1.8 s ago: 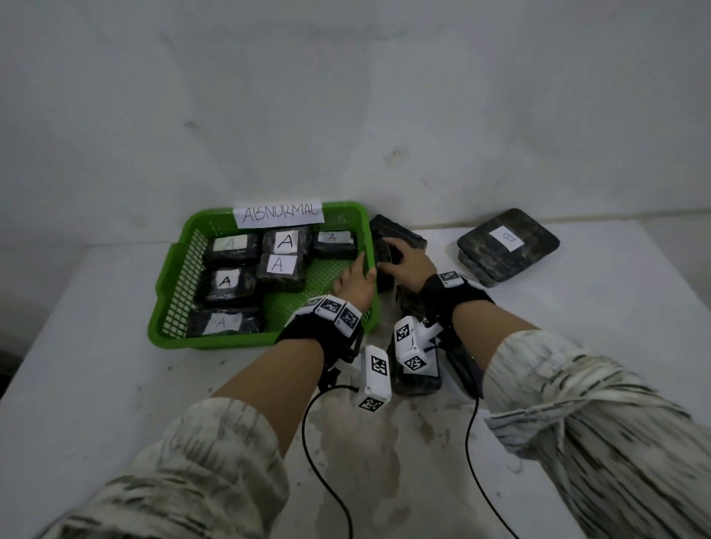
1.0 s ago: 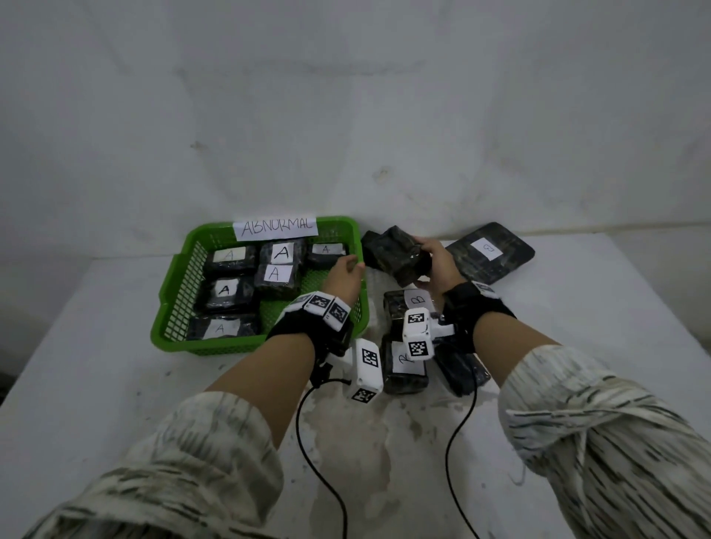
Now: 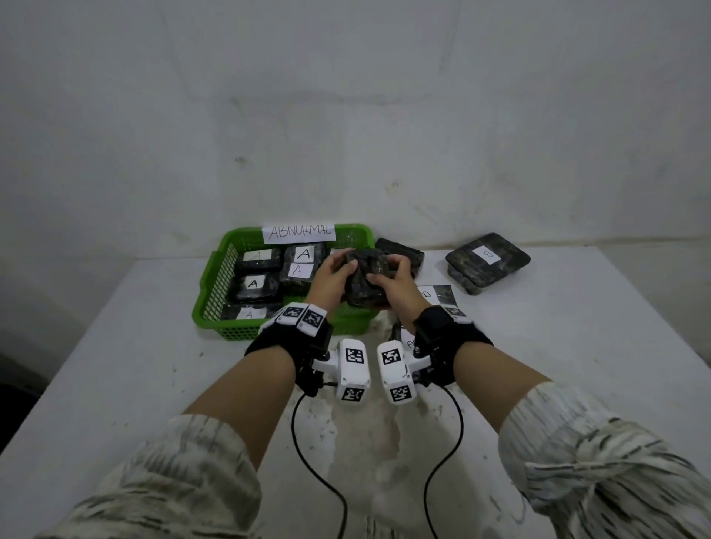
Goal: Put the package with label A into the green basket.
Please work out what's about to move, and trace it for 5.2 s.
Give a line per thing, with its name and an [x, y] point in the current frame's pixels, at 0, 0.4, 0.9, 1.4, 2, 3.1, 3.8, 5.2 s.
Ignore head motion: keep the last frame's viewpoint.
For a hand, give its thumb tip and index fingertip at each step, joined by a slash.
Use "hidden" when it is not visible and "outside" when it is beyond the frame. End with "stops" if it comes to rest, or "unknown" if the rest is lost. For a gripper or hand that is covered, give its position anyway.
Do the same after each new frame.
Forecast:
black package with red A label: [367, 278] [367, 278] [362, 281] [362, 277] [357, 280] [357, 274] [351, 277] [361, 282]
left hand: [357, 264]/[356, 252] [359, 274]/[355, 252] [354, 287]/[353, 253] [354, 285]/[354, 256] [351, 261]/[353, 251] [349, 280]/[343, 251] [348, 265]/[341, 256] [357, 265]/[352, 245]
right hand: [367, 273]/[381, 260] [365, 284]/[380, 259] [363, 287]/[379, 259] [364, 264]/[363, 263] [370, 264]/[363, 263] [355, 286]/[362, 261] [354, 274]/[359, 263] [363, 256]/[353, 260]

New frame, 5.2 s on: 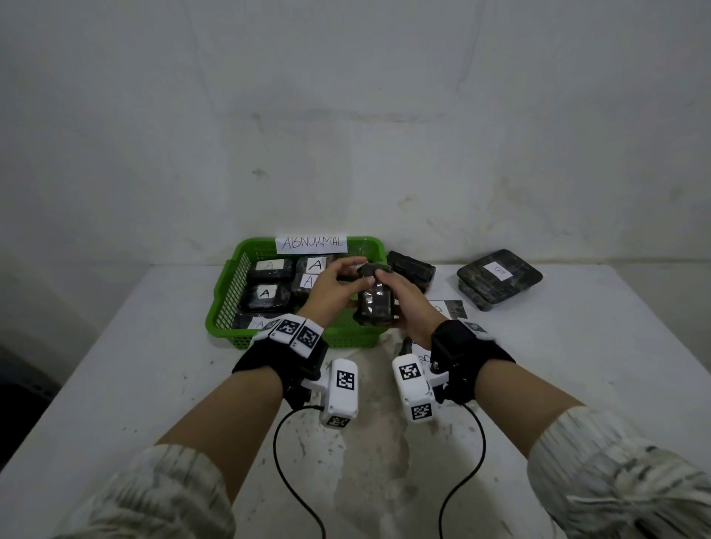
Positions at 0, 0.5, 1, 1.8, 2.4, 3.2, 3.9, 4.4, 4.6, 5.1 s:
black package with red A label: [374, 296] [373, 298] [367, 296] [367, 300] [365, 287] [369, 288] [371, 289] [365, 292] [368, 298] [343, 296]
left hand: [371, 279]/[366, 259] [366, 284]/[366, 266] [364, 297]/[357, 265] [352, 275]/[359, 273] [349, 269]/[354, 281] [353, 280]/[359, 300] [365, 281]/[370, 294] [359, 281]/[345, 286] [366, 295]/[354, 291] [327, 285]/[329, 295]
right hand: [377, 270]/[367, 273] [374, 288]/[366, 280] [363, 309]/[365, 279] [357, 295]/[354, 296] [387, 277]/[382, 285] [369, 283]/[379, 261] [371, 285]/[376, 277] [366, 274]/[363, 287] [367, 273]/[371, 291] [360, 291]/[360, 279]

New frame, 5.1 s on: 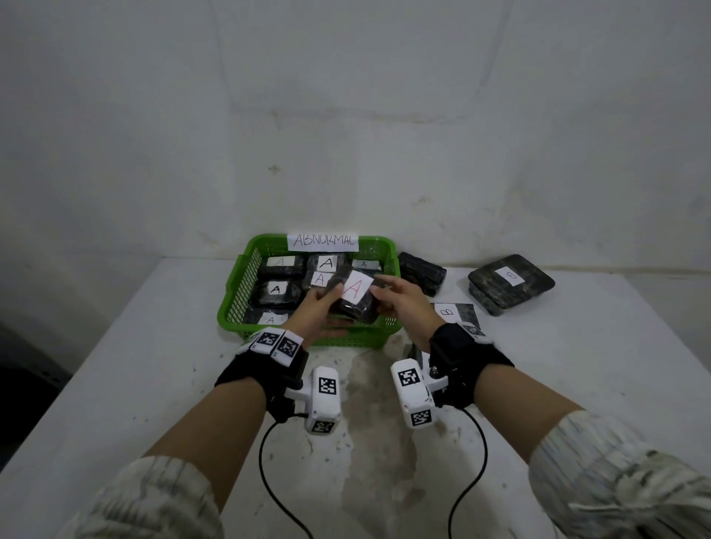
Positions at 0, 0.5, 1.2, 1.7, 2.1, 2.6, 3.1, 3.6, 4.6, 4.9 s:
black package with red A label: [357, 295] [338, 297] [352, 284] [354, 280] [358, 281] [365, 280] stops
small black package with A label: hidden [479, 359] [479, 359] [479, 359] [479, 359] [479, 359] [468, 344] [452, 312] [405, 318] [405, 311]
left hand: [340, 283]/[341, 294] [307, 296]/[311, 308] [320, 322]/[305, 333] [318, 322]/[305, 333] [318, 321]/[304, 330] [393, 327]/[375, 328] [391, 328]/[378, 329] [394, 304]/[389, 294] [385, 301]/[389, 290] [387, 304]/[387, 285]
right hand: [374, 290]/[374, 279] [350, 298]/[356, 297] [370, 282]/[374, 293] [363, 295]/[360, 303] [365, 287]/[368, 276] [434, 302]/[444, 294] [460, 353]/[472, 346] [447, 303]/[457, 295] [400, 306]/[391, 304] [394, 318]/[392, 297]

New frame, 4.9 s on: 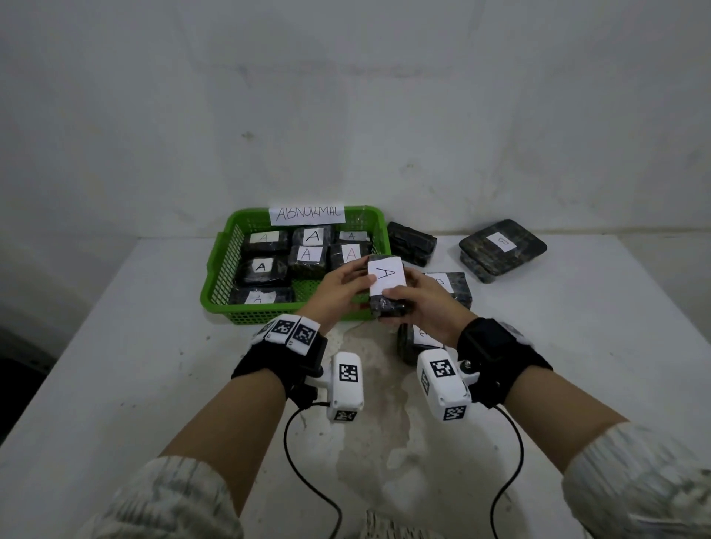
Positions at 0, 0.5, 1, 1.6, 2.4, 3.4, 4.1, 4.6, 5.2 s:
small black package with A label: [388, 286] [382, 277] [368, 282] [375, 287] [376, 283] [373, 268] [377, 275] [378, 271] [374, 270]
left hand: [374, 277]/[374, 258] [368, 280]/[357, 250] [365, 267]/[355, 260] [373, 272]/[372, 259] [369, 273]/[369, 255] [364, 272]/[367, 246] [375, 260]/[365, 253] [372, 268]/[365, 252] [368, 276]/[351, 244]
right hand: [382, 291]/[380, 270] [376, 287]/[385, 259] [382, 270]/[397, 261] [386, 262]/[377, 262] [376, 278]/[375, 263] [383, 262]/[382, 250] [382, 254]/[377, 256] [379, 272]/[372, 251] [372, 277]/[381, 242]

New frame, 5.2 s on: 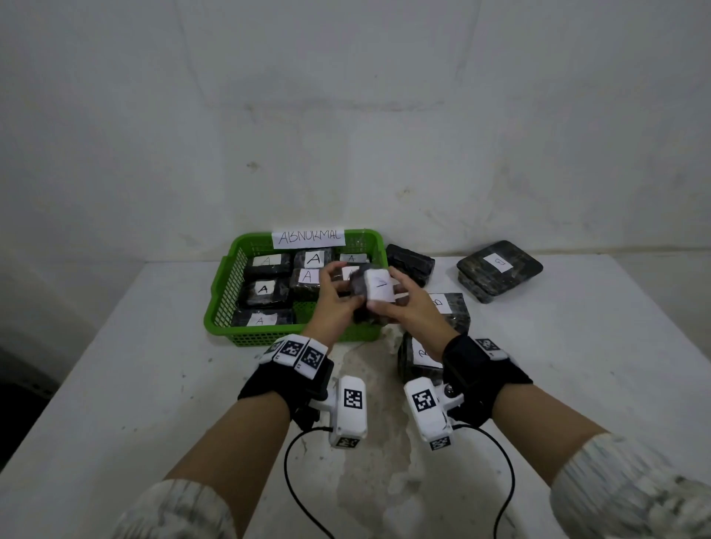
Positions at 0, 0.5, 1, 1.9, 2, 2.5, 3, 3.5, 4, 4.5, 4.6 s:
small black package with A label: [373, 292] [370, 303] [377, 302] [369, 301] [368, 300] [371, 280] [384, 290] [382, 292] [379, 295] [380, 305] [381, 304]
left hand: [368, 298]/[351, 267] [360, 280]/[358, 275] [374, 287]/[374, 268] [356, 287]/[370, 292] [355, 285]/[369, 290] [349, 275]/[361, 289] [374, 284]/[366, 287] [368, 294]/[365, 275] [367, 293]/[363, 271] [370, 296]/[375, 272] [369, 297]/[374, 272]
right hand: [371, 299]/[380, 265] [383, 283]/[385, 276] [379, 284]/[376, 273] [367, 298]/[368, 290] [365, 298]/[365, 288] [383, 280]/[387, 269] [396, 292]/[385, 291] [391, 300]/[383, 292] [379, 305]/[392, 276] [376, 296]/[365, 288] [374, 298]/[363, 286]

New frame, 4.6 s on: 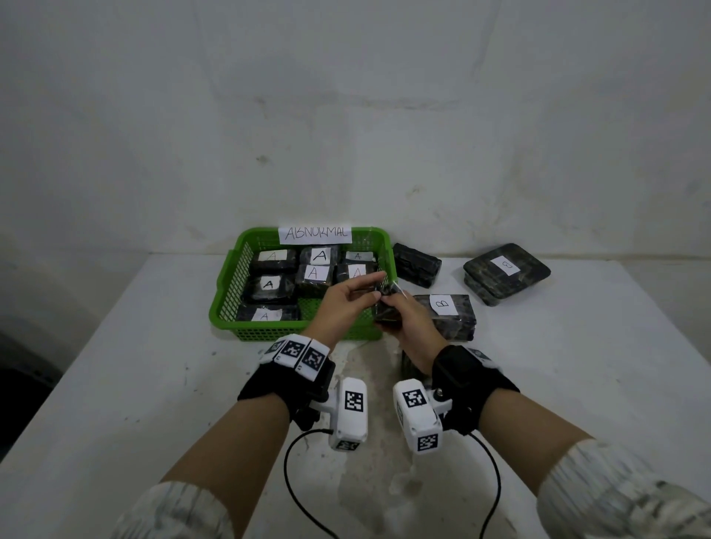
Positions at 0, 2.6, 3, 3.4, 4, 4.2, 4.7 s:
small black package with A label: [389, 303] [323, 296] [323, 296] [323, 296] [323, 296] [323, 296] hidden
long black wrapped package: [418, 264] [418, 264] [410, 259] [415, 263] [414, 260] [420, 248] [394, 281]
left hand: [378, 295]/[383, 271] [253, 304]/[238, 318] [331, 257]/[303, 264] [402, 262]/[386, 274] [398, 273]/[394, 275] [393, 252]/[391, 257] [395, 257]/[388, 244]
right hand: [382, 297]/[372, 284] [342, 286]/[351, 293] [411, 270]/[422, 258] [423, 274]/[431, 249] [428, 257]/[430, 256] [439, 251]/[431, 254] [414, 251]/[398, 267]

